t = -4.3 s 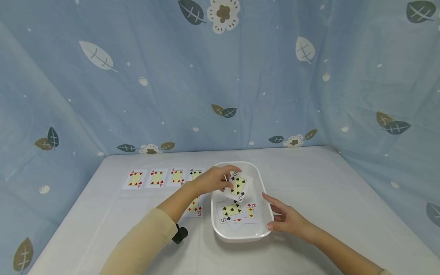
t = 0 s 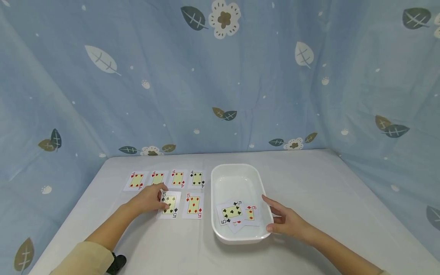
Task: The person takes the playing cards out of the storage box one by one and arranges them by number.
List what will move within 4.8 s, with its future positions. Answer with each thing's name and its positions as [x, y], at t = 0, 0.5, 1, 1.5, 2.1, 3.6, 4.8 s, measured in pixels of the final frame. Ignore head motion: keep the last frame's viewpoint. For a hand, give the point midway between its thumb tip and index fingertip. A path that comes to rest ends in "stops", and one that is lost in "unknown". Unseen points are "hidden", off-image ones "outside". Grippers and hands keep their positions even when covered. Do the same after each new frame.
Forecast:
left hand: [165, 201] [166, 202] [171, 195] [185, 188] [210, 188] [234, 213] [235, 214]

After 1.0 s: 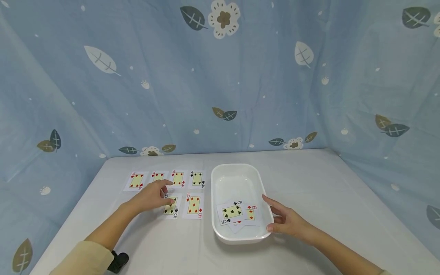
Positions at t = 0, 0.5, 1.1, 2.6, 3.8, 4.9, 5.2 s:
left hand: [171, 195] [185, 188] [211, 189] [235, 213] [235, 214] [236, 213] [238, 208]

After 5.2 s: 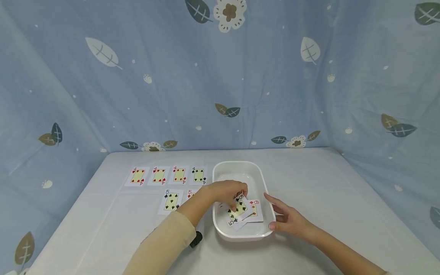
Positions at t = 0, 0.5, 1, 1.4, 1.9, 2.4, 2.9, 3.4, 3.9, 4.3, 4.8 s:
five of clubs card: [236, 211] [242, 204] [241, 187] [232, 181] [211, 180] [185, 181] [162, 183] [144, 190] [145, 195] [147, 199] [147, 201]
left hand: [240, 206] [243, 194] [237, 178] [225, 171] [203, 170] [177, 172] [153, 173] [136, 180] [137, 186] [140, 192] [140, 196]

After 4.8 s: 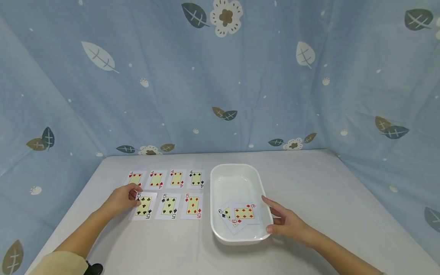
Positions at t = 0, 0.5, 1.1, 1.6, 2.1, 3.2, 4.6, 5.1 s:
six of diamonds card: [244, 214] [244, 214] [244, 214] [244, 214] [244, 214] [244, 214] [244, 212] [246, 200]
left hand: [136, 200] [144, 198] [169, 188] [192, 179] [215, 180] [250, 211] [243, 206] [243, 194]

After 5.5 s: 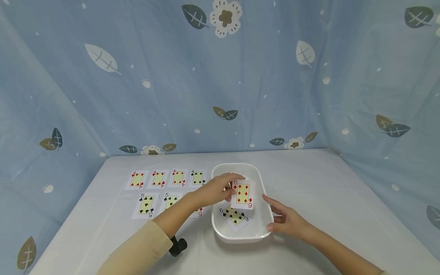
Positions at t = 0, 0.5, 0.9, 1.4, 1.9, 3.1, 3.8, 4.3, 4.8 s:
six of diamonds card: [243, 194] [233, 191] [217, 190] [192, 208] [187, 229] [190, 241] [189, 239] [190, 243] [190, 243]
left hand: [239, 188] [228, 186] [211, 186] [186, 202] [182, 223] [185, 236] [183, 235] [188, 231] [203, 218]

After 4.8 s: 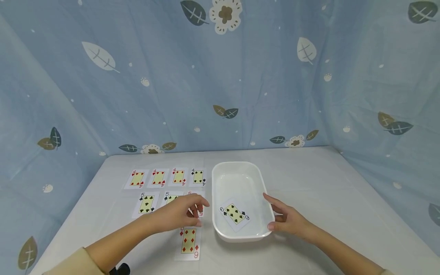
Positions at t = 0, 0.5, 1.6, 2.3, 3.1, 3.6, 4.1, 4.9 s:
six of spades card: [234, 214] [234, 214] [234, 214] [234, 214] [242, 214] [244, 205] [245, 199] [220, 205]
left hand: [203, 218] [222, 211] [243, 219] [240, 224] [248, 209] [244, 197] [240, 189] [212, 196]

